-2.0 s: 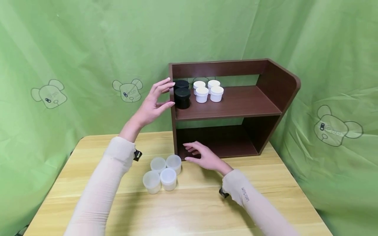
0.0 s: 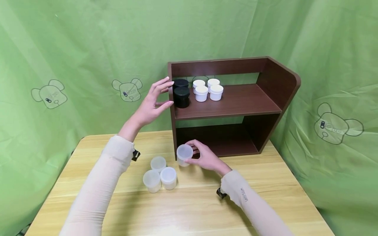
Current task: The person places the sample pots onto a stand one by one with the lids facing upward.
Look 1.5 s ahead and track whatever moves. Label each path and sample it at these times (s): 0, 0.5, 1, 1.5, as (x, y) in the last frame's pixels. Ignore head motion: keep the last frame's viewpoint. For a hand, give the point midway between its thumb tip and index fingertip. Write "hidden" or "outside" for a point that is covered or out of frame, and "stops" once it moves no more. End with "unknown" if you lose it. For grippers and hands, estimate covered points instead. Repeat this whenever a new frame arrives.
translucent plastic sample pot: (184, 155) (189, 145) (202, 131) (222, 106)
right hand: (194, 153) (200, 143) (213, 130) (234, 104)

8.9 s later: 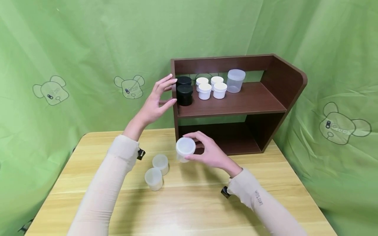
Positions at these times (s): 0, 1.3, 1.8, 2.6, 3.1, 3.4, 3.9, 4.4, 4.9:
translucent plastic sample pot: (185, 149) (220, 108) (232, 96) (245, 85) (242, 85) stops
right hand: (193, 146) (230, 105) (241, 93) (254, 81) (251, 81) stops

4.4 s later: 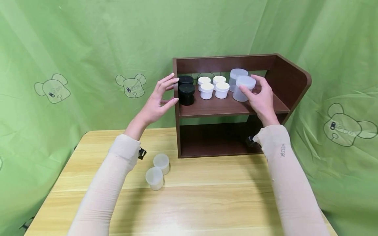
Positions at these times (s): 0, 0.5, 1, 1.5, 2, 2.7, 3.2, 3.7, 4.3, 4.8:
right hand: (254, 81) (254, 81) (256, 80) (259, 79) (251, 85) (229, 108) (228, 114) (253, 96) (309, 68) (312, 72)

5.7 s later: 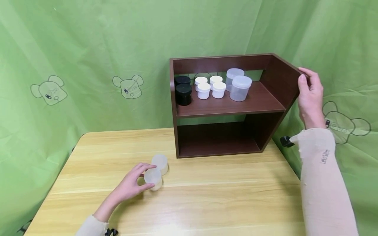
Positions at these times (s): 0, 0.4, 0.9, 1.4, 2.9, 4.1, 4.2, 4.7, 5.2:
translucent plastic sample pot: (154, 179) (154, 179) (155, 179) (163, 179) (182, 178) (188, 179) (190, 177) (203, 159) (233, 124)
left hand: (165, 175) (166, 176) (167, 176) (173, 176) (190, 176) (195, 176) (196, 175) (207, 157) (233, 124)

